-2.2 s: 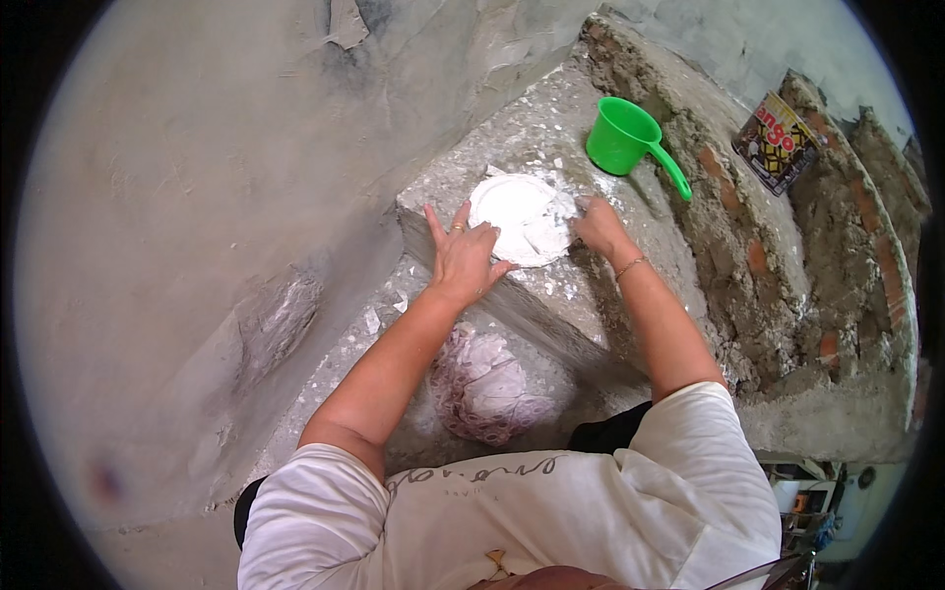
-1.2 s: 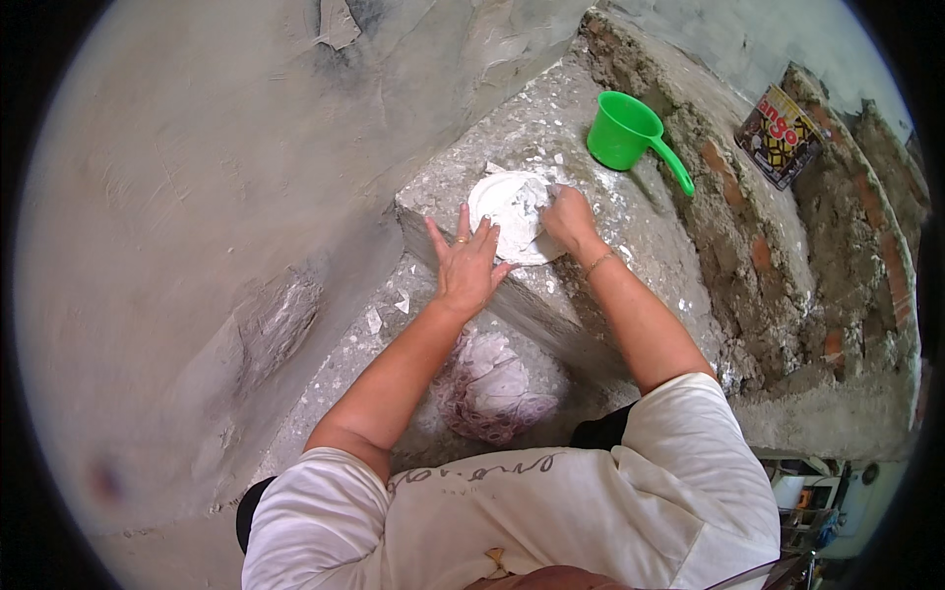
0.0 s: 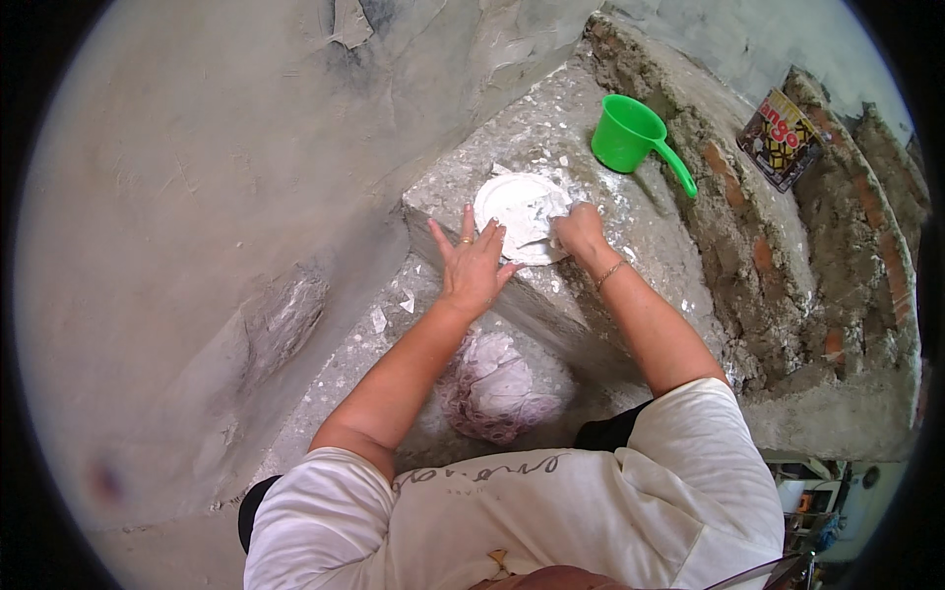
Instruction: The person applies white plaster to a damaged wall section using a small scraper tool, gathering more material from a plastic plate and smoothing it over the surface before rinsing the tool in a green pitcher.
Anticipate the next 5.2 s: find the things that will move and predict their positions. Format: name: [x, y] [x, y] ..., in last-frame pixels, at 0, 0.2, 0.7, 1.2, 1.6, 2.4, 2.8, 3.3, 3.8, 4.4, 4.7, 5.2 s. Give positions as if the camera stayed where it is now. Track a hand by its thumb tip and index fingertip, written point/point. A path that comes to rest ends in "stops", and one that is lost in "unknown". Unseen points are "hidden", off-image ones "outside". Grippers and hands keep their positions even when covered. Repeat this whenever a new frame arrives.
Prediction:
small plaster-covered scraper: [539, 224] [547, 221] [539, 226] [537, 216] [543, 215] [549, 193] [546, 166] [570, 85] [507, 43] [545, 69] [522, 59] [537, 62]
left hand: [515, 267]/[500, 229] [515, 267]/[505, 228] [516, 268]/[506, 229] [517, 269]/[496, 211] [522, 243]/[513, 192] [501, 195]/[496, 173] [443, 204]/[420, 181] [470, 209]/[446, 178] [473, 208]/[451, 179] [472, 211]/[449, 183] [490, 209]/[468, 178] [469, 212]/[445, 184]
right hand: [557, 225]/[562, 224] [573, 220]/[574, 223] [560, 237]/[563, 244] [552, 219]/[555, 225] [550, 214]/[551, 215] [563, 204]/[553, 199] [565, 186]/[551, 177] [575, 94]/[570, 96] [499, 65]/[506, 56] [539, 67]/[546, 74] [527, 51]/[528, 56] [547, 46]/[542, 44]

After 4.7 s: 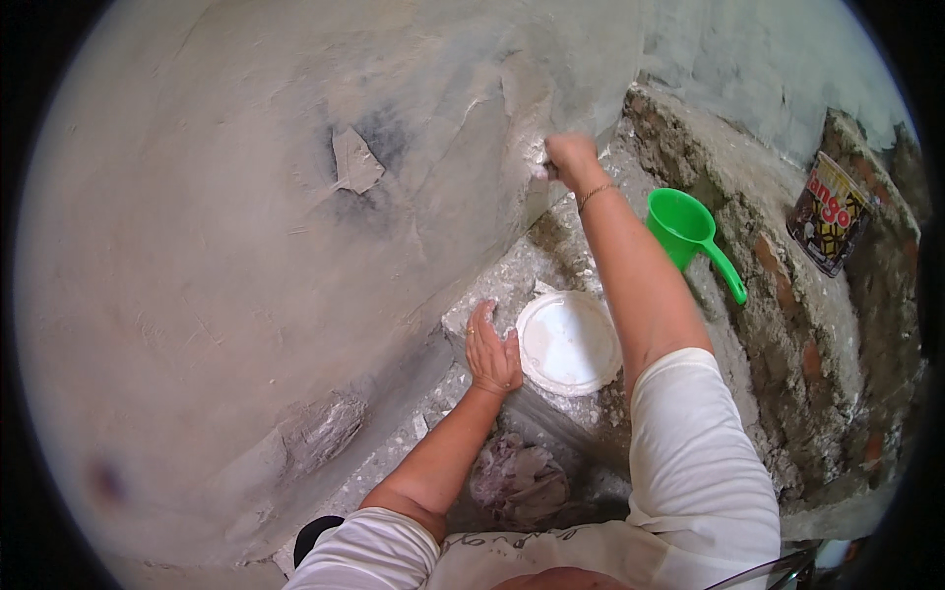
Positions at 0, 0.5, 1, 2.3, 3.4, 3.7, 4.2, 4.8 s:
small plaster-covered scraper: [539, 156] [555, 160] [530, 80] [527, 112] [546, 122] [560, 139] [470, 152] [464, 205]
left hand: [512, 334]/[489, 303] [491, 338]/[466, 309] unknown
right hand: [543, 148]/[545, 152] [563, 140]/[559, 138] [536, 62]/[536, 72] [526, 106]/[533, 115] [545, 121]/[553, 117] [547, 148]/[549, 140] [478, 185]/[480, 164] [482, 230]/[480, 213]

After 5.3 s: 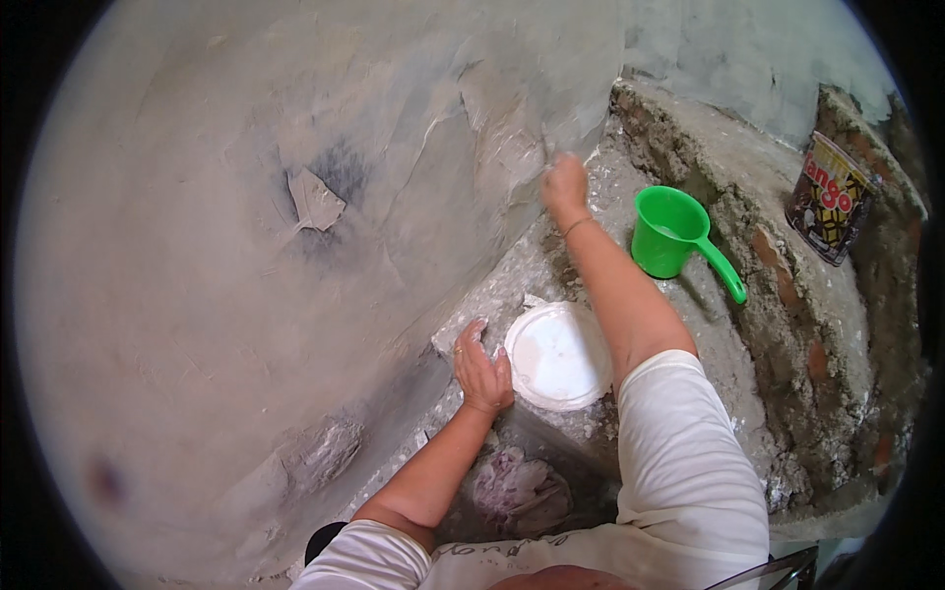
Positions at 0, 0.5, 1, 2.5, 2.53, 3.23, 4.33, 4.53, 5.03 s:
small plaster-covered scraper: [549, 153] [557, 136] [538, 176] [559, 131] [555, 136] [509, 186] [487, 126] [501, 213] [487, 116]
right hand: [542, 173]/[546, 166] [547, 162]/[551, 155] [553, 206]/[547, 182] [560, 166]/[558, 151] [553, 177]/[552, 167] [530, 214]/[518, 183] [507, 168]/[501, 133] [521, 241]/[505, 211] [513, 158]/[497, 122]

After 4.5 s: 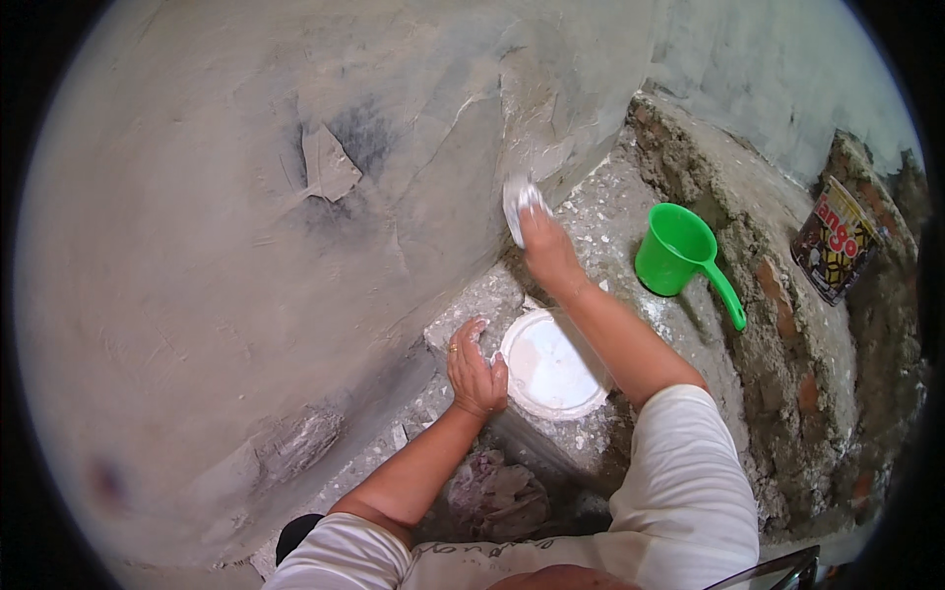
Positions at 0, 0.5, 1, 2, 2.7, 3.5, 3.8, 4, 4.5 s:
small plaster-covered scraper: [521, 206] [528, 104] [563, 131] [529, 236] [590, 169] [509, 230] [519, 205] [525, 201] [513, 203]
right hand: [537, 238]/[525, 205] [547, 152]/[538, 112] [557, 183]/[562, 144] [544, 254]/[541, 234] [596, 183]/[592, 177] [504, 241]/[510, 226] [513, 221]/[519, 212] [516, 221]/[521, 209] [501, 230]/[509, 213]

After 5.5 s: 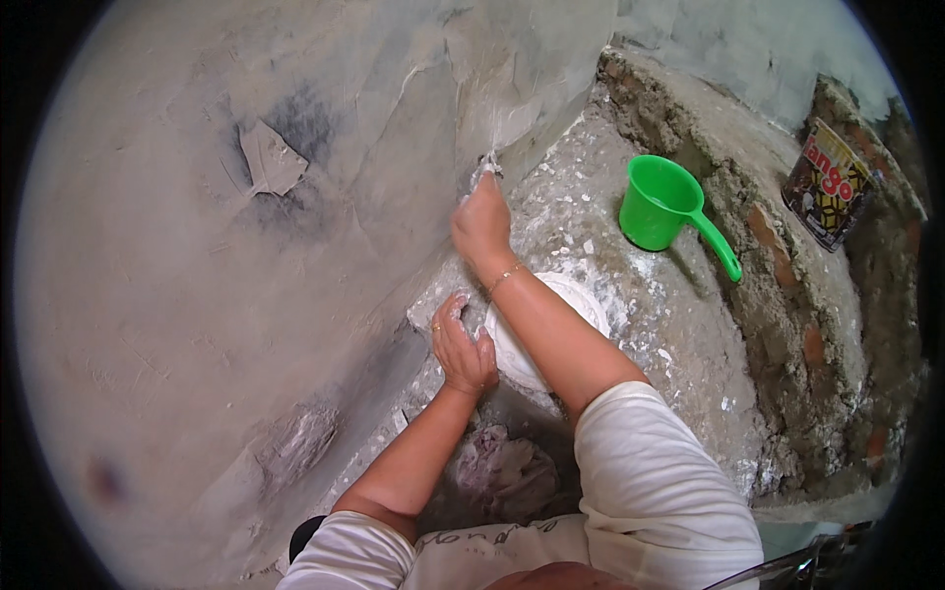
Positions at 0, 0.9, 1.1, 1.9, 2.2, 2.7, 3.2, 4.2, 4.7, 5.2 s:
small plaster-covered scraper: [486, 168] [509, 156] [526, 145] [547, 129] [520, 150] [532, 131] [553, 117] [574, 151] [547, 183] [543, 141]
right hand: [473, 202]/[480, 182] [500, 174]/[504, 156] [518, 166]/[520, 156] [535, 146]/[538, 143] [522, 160]/[522, 151] [526, 141]/[531, 144] [554, 130]/[558, 131] [578, 181]/[577, 181] [549, 201]/[546, 196] [529, 160]/[530, 150]

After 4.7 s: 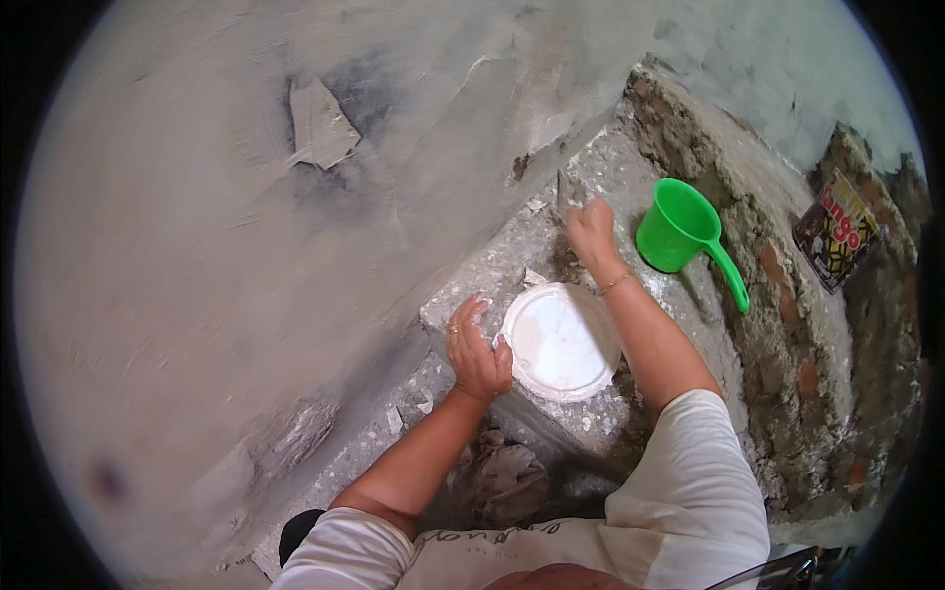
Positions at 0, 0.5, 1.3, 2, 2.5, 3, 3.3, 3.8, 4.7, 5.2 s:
small plaster-covered scraper: [570, 193] [569, 151] [590, 124] [552, 142] [580, 135] [545, 198] [558, 203] [594, 150] [508, 211] [439, 282]
right hand: [570, 211]/[567, 207] [553, 168]/[554, 158] [578, 136]/[580, 140] [550, 147]/[553, 145] [575, 153]/[580, 152] [575, 185]/[571, 181] [565, 201]/[566, 202] [605, 164]/[607, 164] [533, 222]/[534, 219] [465, 293]/[467, 286]

